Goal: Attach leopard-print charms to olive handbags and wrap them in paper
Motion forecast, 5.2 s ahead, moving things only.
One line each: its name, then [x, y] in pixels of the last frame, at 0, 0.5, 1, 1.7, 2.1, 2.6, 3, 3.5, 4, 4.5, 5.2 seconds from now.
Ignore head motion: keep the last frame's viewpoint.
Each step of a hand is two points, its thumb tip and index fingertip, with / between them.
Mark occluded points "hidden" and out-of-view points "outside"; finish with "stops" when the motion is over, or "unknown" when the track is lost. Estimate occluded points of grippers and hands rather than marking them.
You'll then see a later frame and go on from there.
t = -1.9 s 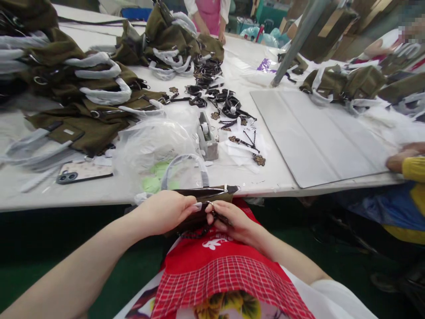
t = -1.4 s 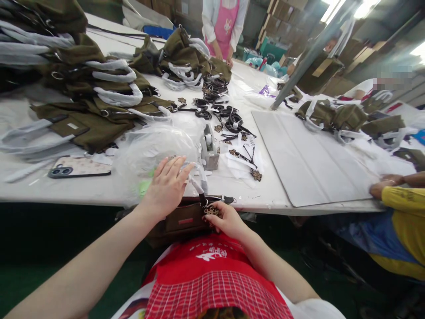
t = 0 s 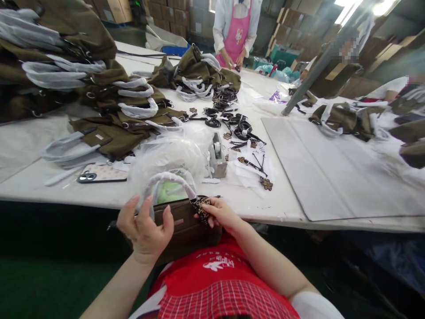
olive handbag with white-wrapped handles: [183, 229] [157, 227] [177, 229] [165, 228] [169, 228] stops
leopard-print charm with braided cord: [201, 211] [195, 222] [197, 225] stops
left hand: [169, 211]/[156, 198] [198, 215]/[195, 213] [187, 217]/[184, 210] [198, 219]/[198, 220] [221, 197]/[222, 199] [237, 196]/[233, 191] [239, 194]/[232, 194] [230, 189]/[226, 193] [217, 185]/[212, 192] [253, 186]/[251, 195] [238, 181]/[237, 189]
right hand: [201, 205]/[201, 208] [196, 222]/[201, 227] [240, 197]/[237, 198] [235, 187]/[234, 187] [237, 192]/[235, 193] [240, 190]/[238, 191] [240, 190]/[239, 191] [261, 184]/[258, 185] [258, 186]/[257, 188] [255, 185]/[252, 188] [285, 184]/[283, 187]

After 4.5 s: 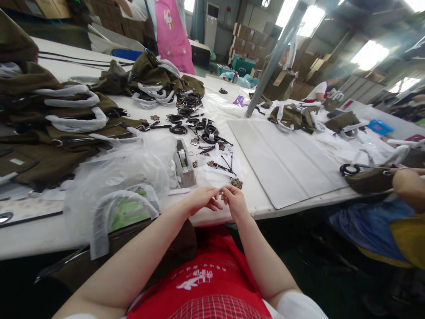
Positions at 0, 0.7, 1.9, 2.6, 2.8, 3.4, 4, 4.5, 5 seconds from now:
left hand: [221, 189]/[219, 199] [206, 187]/[207, 195] [157, 218]/[159, 216] [159, 220]/[165, 219] [152, 224]/[158, 222] [156, 221]/[163, 219] [172, 262]/[175, 277] [158, 260]/[160, 263] [155, 244]/[151, 247]
right hand: [223, 188]/[221, 191] [249, 182]/[248, 185] [241, 221]/[240, 226] [187, 198]/[187, 200] [188, 198]/[189, 200] [216, 168]/[217, 169] [208, 213]/[207, 210] [170, 255]/[169, 259] [167, 240]/[165, 244]

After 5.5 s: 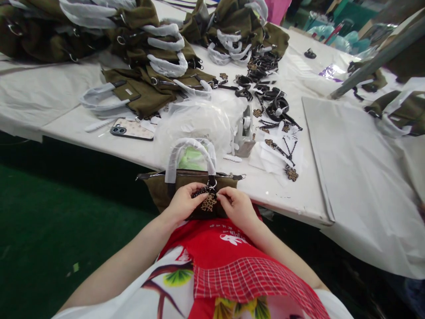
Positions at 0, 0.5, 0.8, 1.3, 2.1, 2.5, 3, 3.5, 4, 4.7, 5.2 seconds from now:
leopard-print charm with braided cord: [209, 202] [209, 204] [210, 203] [211, 203] [211, 203] [210, 200] [212, 199] [213, 195] [215, 195] [207, 192] [211, 195]
left hand: [210, 194]/[208, 189] [210, 196]/[210, 190] [208, 197]/[209, 190] [207, 196]/[210, 190] [207, 196]/[209, 189] [208, 190]/[211, 189] [208, 191]/[212, 189] [206, 185]/[210, 187] [212, 185]/[211, 187] [202, 177]/[202, 179] [208, 186]/[209, 183]
right hand: [219, 196]/[215, 198] [221, 194]/[217, 196] [221, 193]/[218, 196] [220, 192]/[217, 195] [219, 192]/[216, 195] [216, 193]/[212, 196] [217, 191]/[214, 195] [216, 187]/[213, 192] [217, 185]/[216, 188] [215, 188]/[212, 186] [217, 184]/[212, 185]

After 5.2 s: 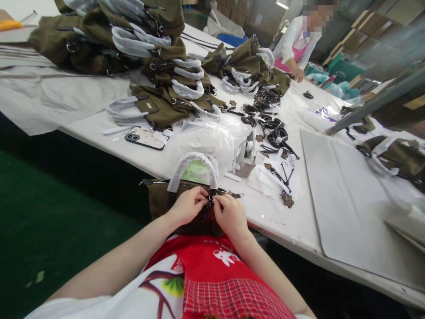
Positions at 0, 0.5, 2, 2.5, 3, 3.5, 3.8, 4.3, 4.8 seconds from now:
leopard-print charm with braided cord: [209, 211] [210, 212] [213, 213] [212, 219] [214, 224] [216, 217] [217, 213] [209, 213] [207, 213]
left hand: [207, 201]/[208, 198] [212, 199]/[207, 198] [215, 198]/[211, 200] [216, 211]/[215, 216] [217, 214]/[217, 219] [215, 215]/[216, 223] [210, 209]/[214, 206] [207, 208]/[205, 207] [212, 209]/[209, 210]
right hand: [216, 200]/[211, 201] [216, 197]/[213, 202] [237, 203]/[230, 193] [220, 217]/[217, 201] [218, 218]/[215, 197] [219, 219]/[212, 199] [223, 215]/[219, 200] [215, 210]/[213, 213] [235, 201]/[232, 204]

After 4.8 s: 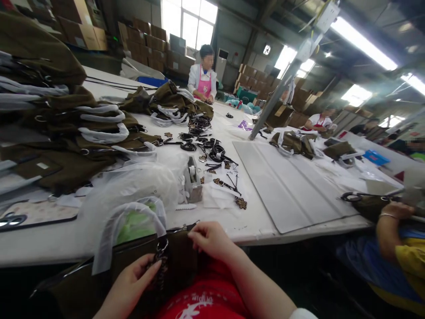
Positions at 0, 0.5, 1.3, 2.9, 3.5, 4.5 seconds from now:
leopard-print charm with braided cord: [162, 269] [161, 263] [160, 267] [162, 257] [154, 274] [158, 283]
white wrapping paper sheet: hidden [226, 188] [228, 172] hidden [203, 276] outside
left hand: [165, 260]/[166, 263] [166, 260]/[167, 265] [166, 259]/[166, 263] [172, 256]/[169, 256] [159, 258]/[161, 260] [166, 268]/[163, 272]
right hand: [192, 235]/[190, 239] [223, 198]/[223, 196] [240, 176]/[236, 174] unknown

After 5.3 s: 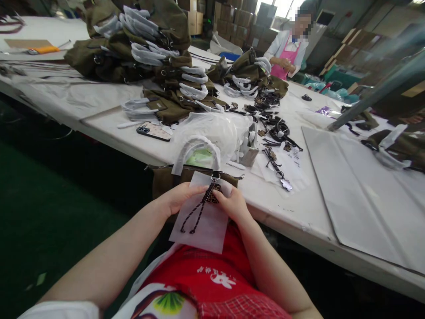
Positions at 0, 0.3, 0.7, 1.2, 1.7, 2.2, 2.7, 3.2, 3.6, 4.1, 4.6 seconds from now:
leopard-print charm with braided cord: [211, 195] [212, 193] [212, 192] [212, 190] [207, 193] [208, 192] [204, 217] [195, 214] [197, 220] [200, 227] [200, 227]
white wrapping paper sheet: [201, 215] [205, 210] [202, 206] [200, 201] [201, 215] [209, 212] [202, 219] [201, 209] [197, 210] [201, 218] [199, 223]
left hand: [210, 188]/[213, 189] [213, 187]/[214, 186] [211, 187]/[214, 186] [205, 181]/[209, 183] [209, 182]/[211, 184] [215, 185]/[214, 185] [213, 192]/[214, 188] [214, 189]/[214, 188] [211, 188]/[211, 187] [209, 190]/[210, 191] [211, 187]/[211, 180]
right hand: [215, 190]/[215, 190] [222, 191]/[224, 199] [219, 199]/[217, 180] [220, 199]/[210, 185] [211, 205]/[206, 193] [227, 201]/[226, 192] [206, 191]/[212, 198] [214, 187]/[212, 183] [208, 182]/[214, 193] [208, 185]/[210, 192] [212, 183]/[214, 193]

